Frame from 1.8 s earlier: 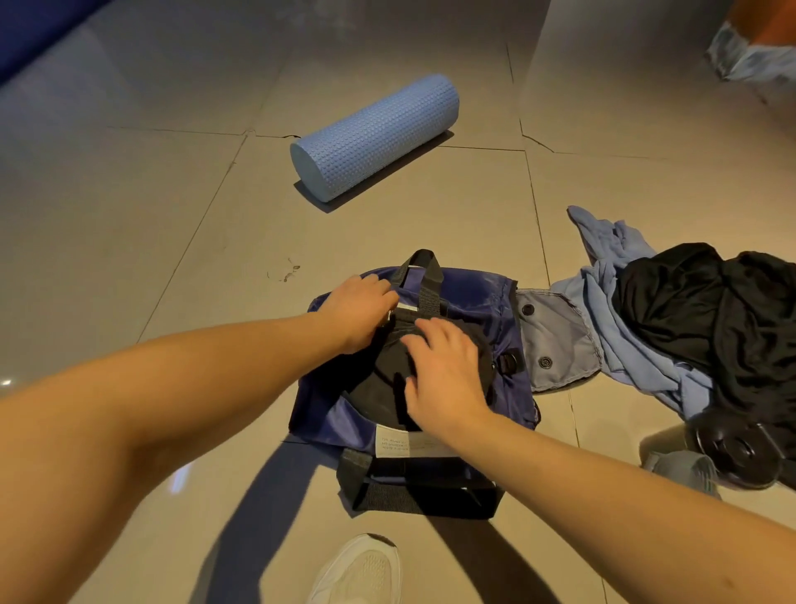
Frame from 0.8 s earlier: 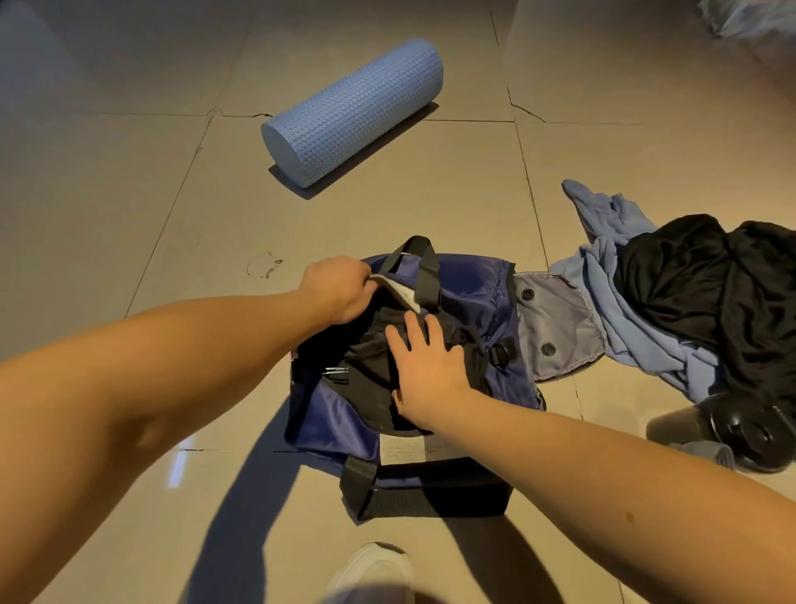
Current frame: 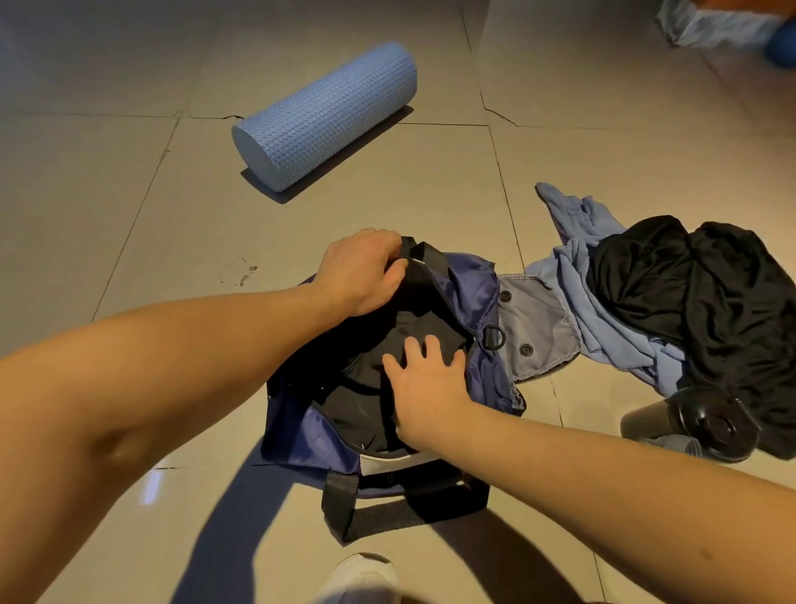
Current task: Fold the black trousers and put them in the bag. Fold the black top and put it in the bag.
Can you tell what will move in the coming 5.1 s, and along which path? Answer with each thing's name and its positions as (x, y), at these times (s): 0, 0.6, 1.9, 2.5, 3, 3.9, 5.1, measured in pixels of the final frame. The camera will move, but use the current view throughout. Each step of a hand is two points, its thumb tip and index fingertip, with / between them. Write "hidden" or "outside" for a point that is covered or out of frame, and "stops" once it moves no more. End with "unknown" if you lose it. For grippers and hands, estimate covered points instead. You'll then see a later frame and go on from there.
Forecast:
folded black trousers: (373, 380) (365, 396) hidden hidden hidden hidden hidden
navy blue gym bag: (386, 380) (392, 387) (556, 395) (556, 395) (556, 395) hidden hidden
black T-shirt with pale shoulder stripes: (749, 324) (749, 324) outside hidden hidden hidden hidden
left hand: (404, 255)/(392, 260) (411, 313)/(399, 292) outside unknown
right hand: (402, 422)/(393, 352) (396, 386)/(398, 354) outside unknown

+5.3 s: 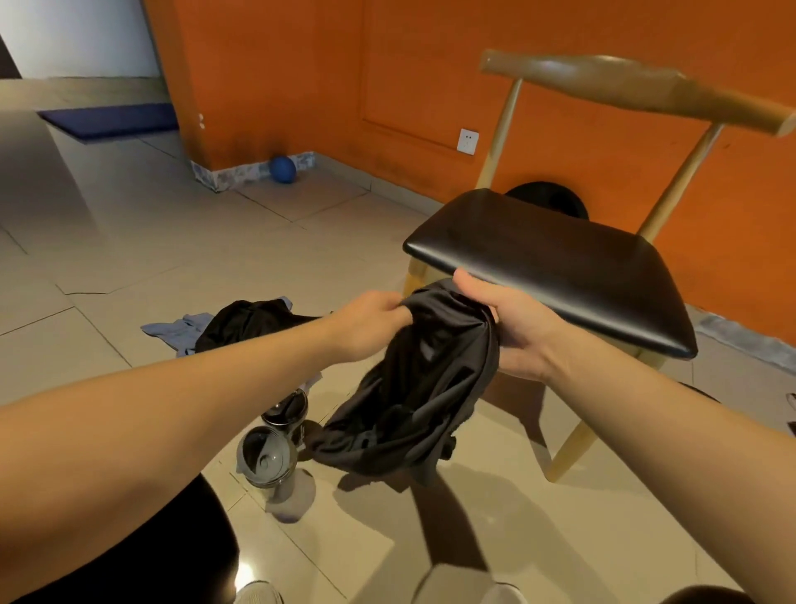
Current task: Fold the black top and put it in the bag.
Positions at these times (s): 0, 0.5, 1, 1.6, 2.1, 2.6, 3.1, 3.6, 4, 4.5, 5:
black T-shirt with pale shoulder stripes: (417, 386) (395, 417) (394, 413) (422, 400) (415, 368) (402, 366) (420, 412) (456, 436) (427, 417) (410, 422) (424, 422)
left hand: (412, 311)/(415, 328) (396, 268)/(407, 292) (377, 276)/(380, 294) (423, 322)/(416, 330) (396, 224)/(393, 252) (400, 217)/(402, 228) (380, 315)/(369, 322) (456, 373)/(451, 355) (416, 278)/(420, 297) (420, 295)/(416, 308) (396, 329)/(387, 297)
right hand: (447, 283)/(426, 302) (493, 322)/(486, 312) (431, 343)/(423, 352) (458, 304)/(454, 313) (496, 335)/(505, 331) (434, 369)/(429, 371) (485, 294)/(470, 303) (479, 279)/(460, 287) (495, 363)/(472, 331) (500, 334)/(493, 361) (512, 346)/(537, 343)

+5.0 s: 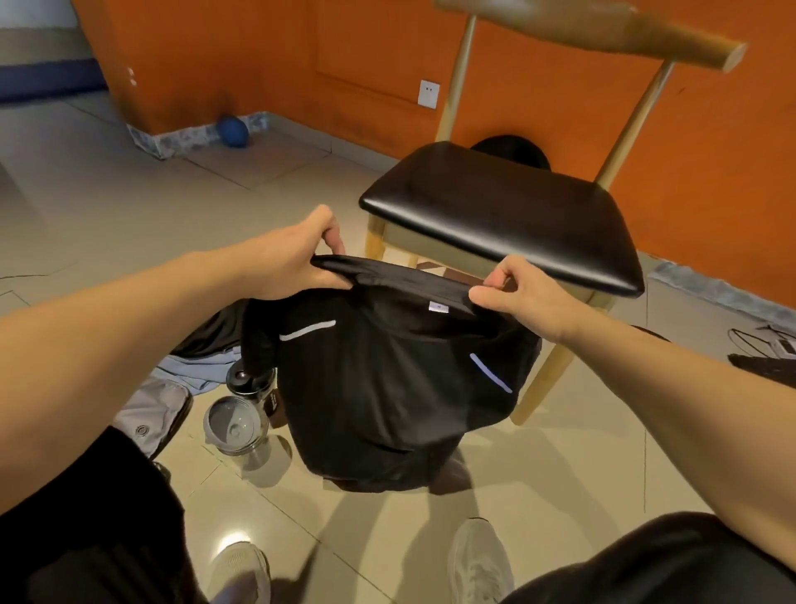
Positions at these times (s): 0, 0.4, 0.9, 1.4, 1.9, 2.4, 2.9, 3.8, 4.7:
black T-shirt with pale shoulder stripes: (383, 374) (375, 362) (375, 350) (397, 350) (456, 270) (517, 234) (509, 217) (508, 231) (496, 218)
left hand: (349, 283)/(337, 251) (328, 215)/(320, 235) (321, 199)/(315, 220) (311, 204)/(301, 198) outside outside (436, 25)/(436, 24) (451, 125)/(447, 120) (556, 210)/(550, 206)
right hand: (467, 292)/(493, 290) (510, 317)/(498, 303) (526, 274)/(517, 287) (536, 254)/(537, 254) (738, 106)/(734, 138) outside (723, 73)/(723, 74) (605, 150)/(600, 148) (624, 228)/(637, 220)

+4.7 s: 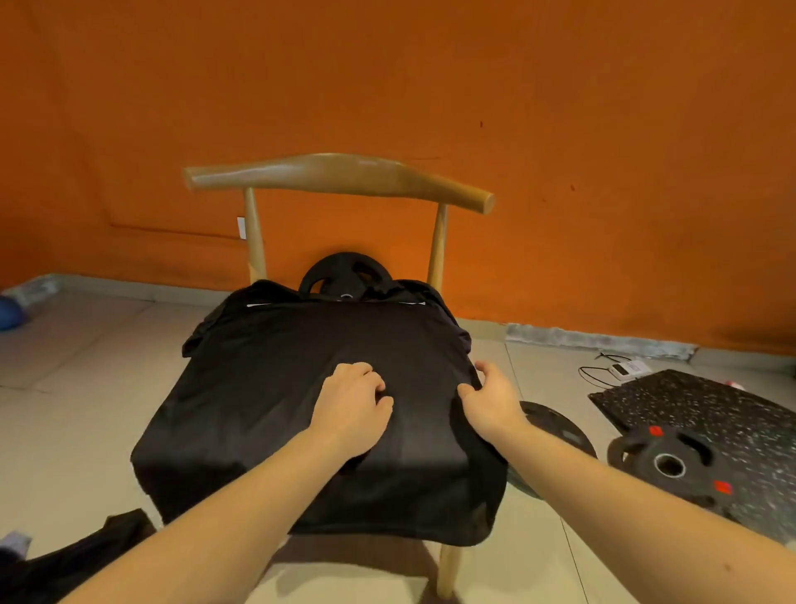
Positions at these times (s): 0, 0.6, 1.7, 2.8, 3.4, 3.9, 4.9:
black T-shirt with pale shoulder stripes: (330, 411) (334, 441) (337, 470) (346, 439) (301, 444) (303, 421) (325, 401)
left hand: (390, 390)/(384, 378) (468, 489)/(464, 454) (545, 543)/(530, 534) (540, 540)/(534, 529) (378, 567)/(381, 561) (359, 559)/(346, 531) (422, 340)/(401, 310)
right hand: (463, 383)/(472, 364) (488, 496)/(504, 501) (501, 424)/(503, 447) (467, 341)/(467, 339) (373, 339)/(370, 328) (377, 345)/(376, 346) (431, 304)/(439, 308)

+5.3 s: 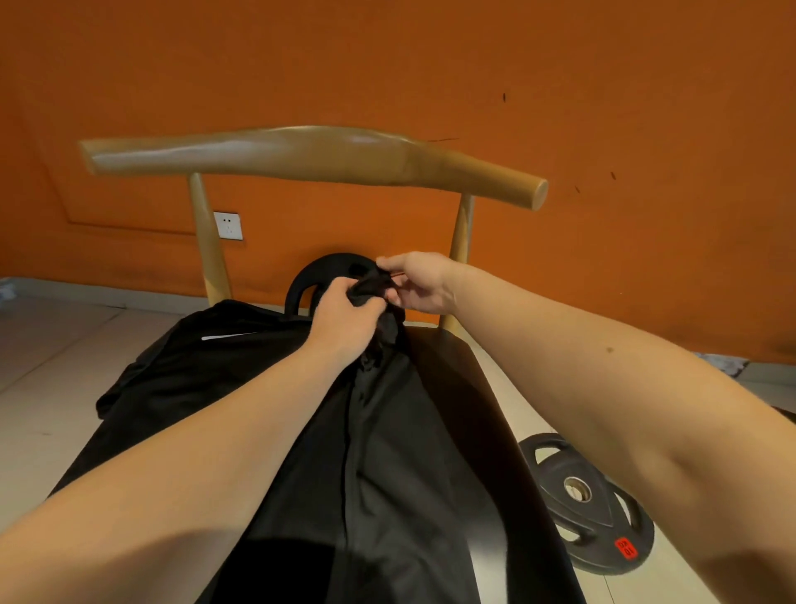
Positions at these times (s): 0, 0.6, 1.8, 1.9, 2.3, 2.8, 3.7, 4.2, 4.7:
black T-shirt with pale shoulder stripes: (330, 455) (327, 424) (296, 498) (283, 510) (228, 582) outside outside (291, 584) (291, 589)
left hand: (381, 294)/(369, 287) (324, 282)/(316, 303) (190, 379)/(181, 356) (113, 414)/(87, 397) outside outside outside outside outside
right hand: (378, 264)/(378, 275) (376, 303)/(397, 307) (310, 332)/(309, 326) (273, 349)/(273, 340) (91, 445)/(95, 433) (64, 480)/(108, 445) (200, 385)/(200, 398) (315, 411)/(313, 416) outside

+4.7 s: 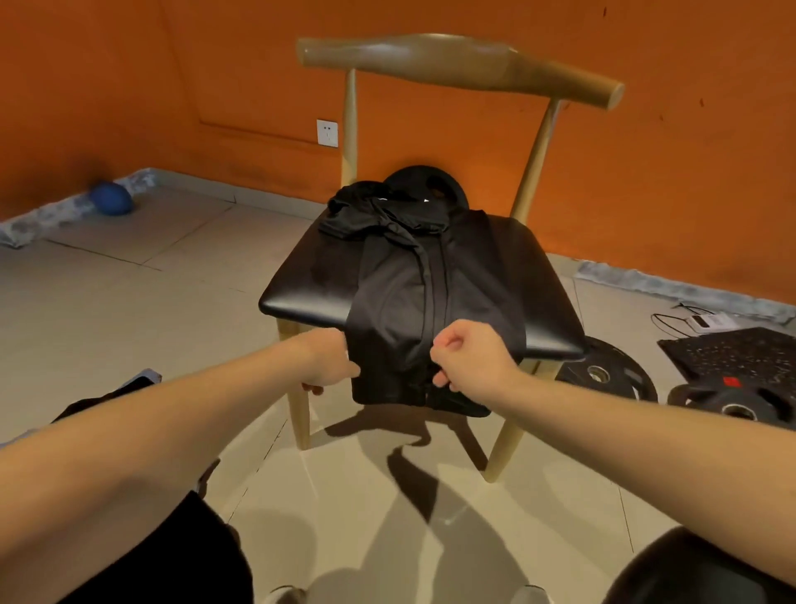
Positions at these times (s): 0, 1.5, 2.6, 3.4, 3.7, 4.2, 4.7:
black T-shirt with pale shoulder stripes: (429, 299) (424, 308) (425, 280) (434, 279) (431, 283) (429, 290) (423, 288)
left hand: (358, 367)/(340, 372) (328, 216)/(323, 226) (377, 199)/(374, 199) (399, 187)/(375, 192) (377, 187)/(370, 189) (414, 201)/(398, 199) (409, 192)/(397, 190)
right hand: (441, 350)/(433, 349) (399, 226)/(400, 224) (465, 168)/(471, 199) (448, 184)/(465, 205) (482, 199)/(483, 194) (474, 199)/(484, 199) (457, 194)/(460, 189)

